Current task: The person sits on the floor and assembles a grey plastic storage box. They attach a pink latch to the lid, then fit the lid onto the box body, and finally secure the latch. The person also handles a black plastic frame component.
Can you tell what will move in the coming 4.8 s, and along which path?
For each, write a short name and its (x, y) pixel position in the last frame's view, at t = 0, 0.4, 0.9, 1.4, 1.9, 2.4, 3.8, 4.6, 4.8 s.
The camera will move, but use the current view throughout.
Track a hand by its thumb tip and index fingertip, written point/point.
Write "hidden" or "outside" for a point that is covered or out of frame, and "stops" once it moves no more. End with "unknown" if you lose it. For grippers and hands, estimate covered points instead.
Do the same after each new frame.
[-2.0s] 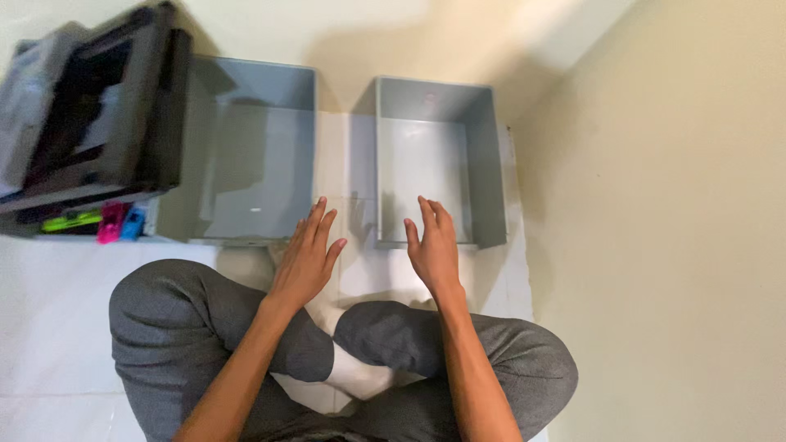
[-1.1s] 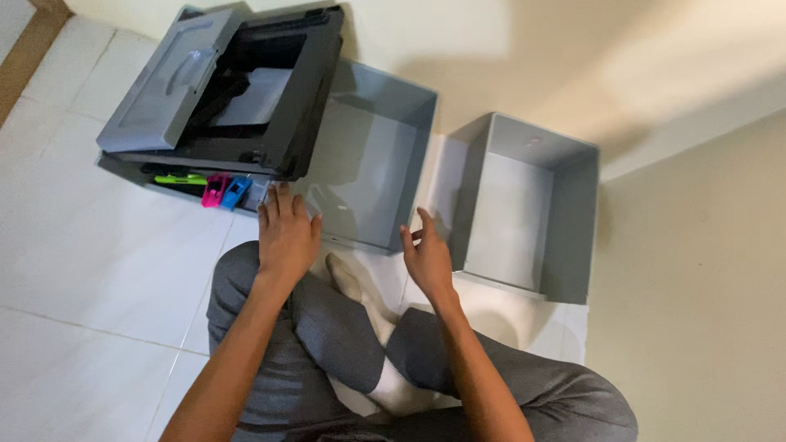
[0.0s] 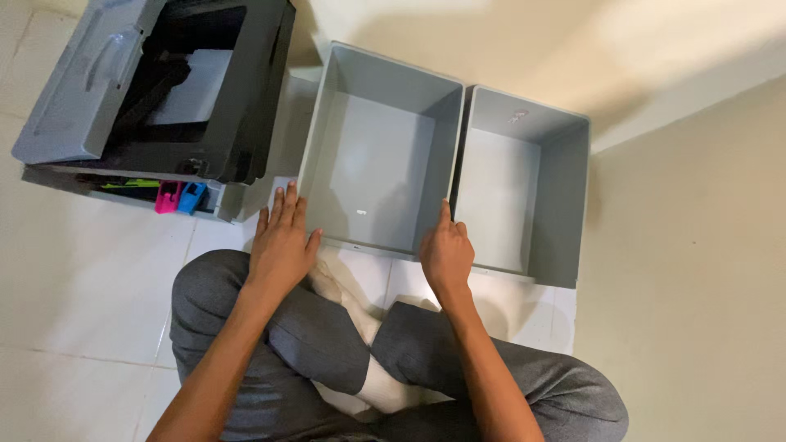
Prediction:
grey plastic drawer bin: (381, 153) (392, 155) (359, 140) stops
grey drawer bin holding parts: (141, 129) (141, 129) (141, 129) (141, 129) (170, 122) (186, 122) (198, 119) stops
stack of black plastic frames: (169, 83) (169, 83) (169, 83) (169, 83) (196, 89) (205, 92) (194, 80) (220, 79) (225, 79)
grey lid with handle recess: (88, 74) (88, 74) (88, 74) (88, 74) (104, 70) (116, 69) (106, 71) (132, 68) (136, 69)
left hand: (317, 231)/(298, 197) (325, 234)/(311, 195) (269, 235)/(258, 209) (94, 200)/(52, 181) (93, 188)/(35, 159) (101, 188)/(53, 161) (144, 204)/(105, 170) (181, 166)/(149, 126) (180, 164)/(152, 126)
right hand: (434, 235)/(448, 202) (447, 235)/(459, 203) (362, 227)/(369, 204) (244, 204)/(257, 202) (246, 197)/(262, 210) (254, 201)/(271, 214) (269, 208)/(277, 195) (285, 163)/(283, 111) (285, 180)/(281, 122)

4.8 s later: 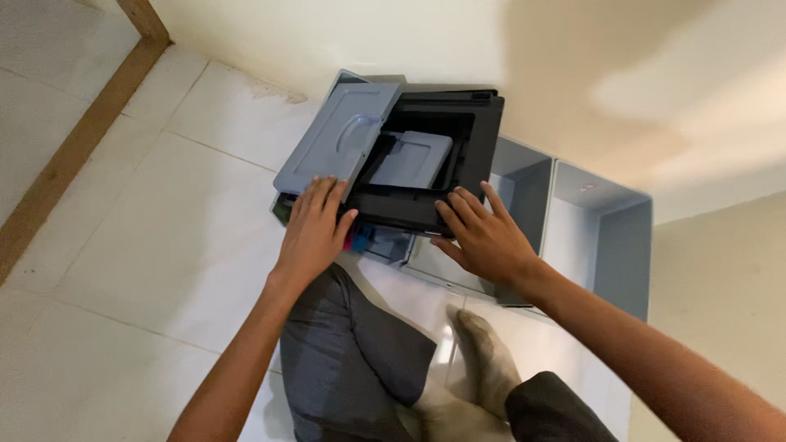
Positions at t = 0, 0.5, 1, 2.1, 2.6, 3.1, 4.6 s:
stack of black plastic frames: (395, 160) (393, 154) (390, 158) (345, 159) (365, 173) (375, 164) (371, 148)
grey lid with handle recess: (339, 139) (337, 133) (333, 134) (295, 131) (309, 145) (319, 136) (316, 125)
left hand: (353, 212)/(341, 180) (351, 206)/(339, 180) (352, 220)/(346, 189) (309, 213)/(303, 193) (329, 223)/(321, 203) (336, 212)/(330, 195) (384, 259)/(377, 224)
right hand: (434, 243)/(442, 202) (413, 233)/(421, 194) (402, 233)/(424, 200) (344, 248)/(366, 212) (360, 256)/(376, 222) (381, 252)/(398, 217) (404, 266)/(416, 227)

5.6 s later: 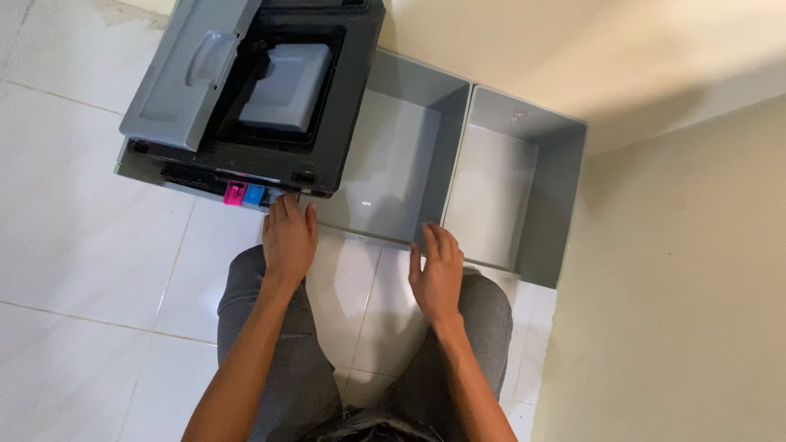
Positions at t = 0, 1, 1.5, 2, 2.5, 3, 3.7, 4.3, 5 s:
grey plastic drawer bin with red mark: (513, 184) (513, 184) (513, 184) (513, 184) (513, 184) (521, 198) (545, 288) (507, 332) (492, 285)
grey plastic drawer bin: (391, 150) (375, 142) (353, 128) stops
grey drawer bin holding parts: (233, 117) (220, 112) (182, 90) (191, 88) stops
stack of black plastic frames: (264, 88) (258, 84) (225, 63) (225, 52) stops
grey lid with handle recess: (190, 61) (175, 64) (124, 43) (127, 10) stops
pink plastic latch: (235, 193) (225, 190) (194, 172) (187, 165) stops
left hand: (311, 206)/(294, 197) (291, 202)/(283, 200) (258, 183)/(248, 180) (292, 211)/(269, 196) (466, 233)/(444, 203) (449, 234)/(446, 217) (467, 261)/(470, 241) (499, 310)/(516, 256) (439, 302)/(433, 267)
right hand: (415, 245)/(427, 224) (408, 224)/(422, 197) (387, 217)/(395, 189) (418, 225)/(427, 202) (551, 247)/(576, 236) (545, 264)/(548, 252) (572, 281)/(621, 254) (594, 310)/(598, 295) (565, 318)/(560, 328)

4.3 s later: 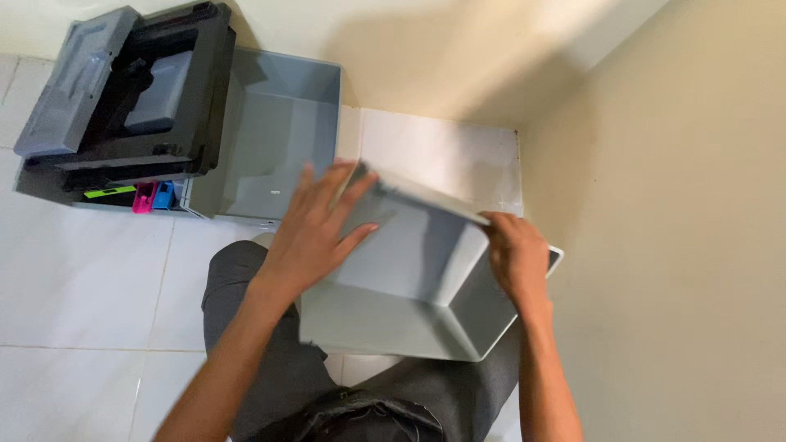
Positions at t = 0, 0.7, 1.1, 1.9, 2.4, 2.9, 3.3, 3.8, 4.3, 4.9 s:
grey plastic drawer bin with red mark: (420, 268) (434, 249) (412, 260) (406, 261) (406, 263) (398, 244) stops
grey lid with handle recess: (76, 83) (76, 83) (76, 83) (76, 83) (76, 83) (76, 83) (76, 83) (92, 74) (94, 78) (176, 90)
left hand: (373, 228)/(364, 175) (363, 260)/(355, 233) (355, 268)/(349, 245) (351, 271)/(346, 251) (336, 270)/(324, 250) (224, 259)/(214, 241) (111, 201)/(90, 182) (105, 128)/(67, 103) (100, 124)/(71, 103) (185, 195)/(143, 165)
right hand: (487, 227)/(484, 212) (493, 257)/(497, 270) (470, 258)/(475, 269) (461, 259)/(464, 270) (439, 258)/(463, 241) (302, 257)/(310, 227) (199, 203)/(187, 170) (188, 168)/(178, 136) (189, 173)/(181, 145) (206, 179)/(211, 144)

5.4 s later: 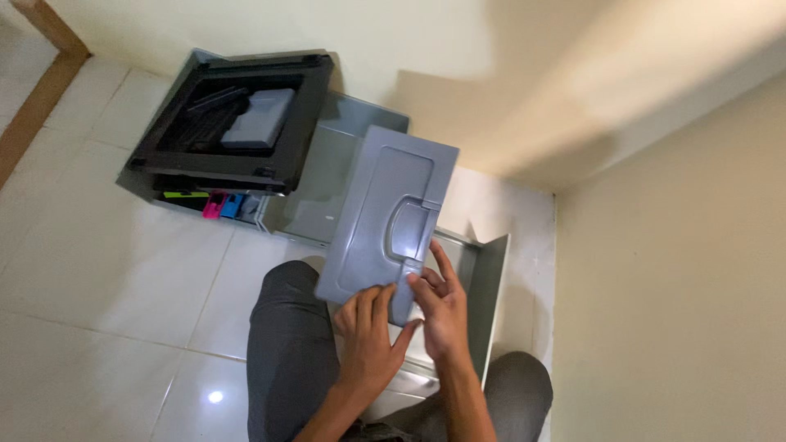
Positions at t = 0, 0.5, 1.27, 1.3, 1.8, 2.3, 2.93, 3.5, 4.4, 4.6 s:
grey lid with handle recess: (388, 223) (401, 329) (397, 315) (397, 316) (400, 316) (410, 300) (406, 297) (414, 302) (422, 310) (431, 314)
left hand: (416, 326)/(391, 288) (358, 303)/(338, 257) (336, 304)/(324, 284) (336, 304)/(325, 285) (339, 305)/(327, 284) (316, 294)/(319, 268) (322, 307)/(307, 264) (332, 309)/(313, 271) (329, 339)/(336, 275) (357, 346)/(345, 280)
right hand: (411, 280)/(429, 244) (466, 339)/(450, 305) (490, 319)/(468, 312) (490, 319)/(468, 312) (492, 319)/(472, 313) (492, 327)/(502, 302) (508, 353)/(518, 317) (510, 351)/(526, 320) (531, 338)/(519, 317) (561, 348)/(519, 317)

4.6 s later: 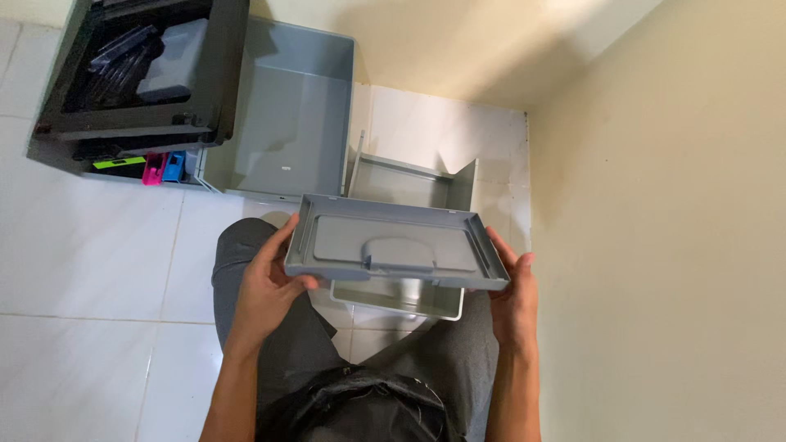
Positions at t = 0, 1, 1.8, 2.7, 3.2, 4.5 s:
grey lid with handle recess: (395, 243) (397, 243) (381, 220) (368, 225) (359, 216) (359, 216)
left hand: (316, 285)/(296, 219) (341, 263)/(334, 254) (371, 279)/(358, 280) (354, 274)/(344, 267) (324, 262)/(314, 257) (179, 186)/(167, 174)
right hand: (529, 255)/(487, 233) (457, 224)/(472, 205) (373, 254)/(378, 226) (365, 253)/(373, 232) (355, 247)/(369, 221) (222, 215)/(220, 184)

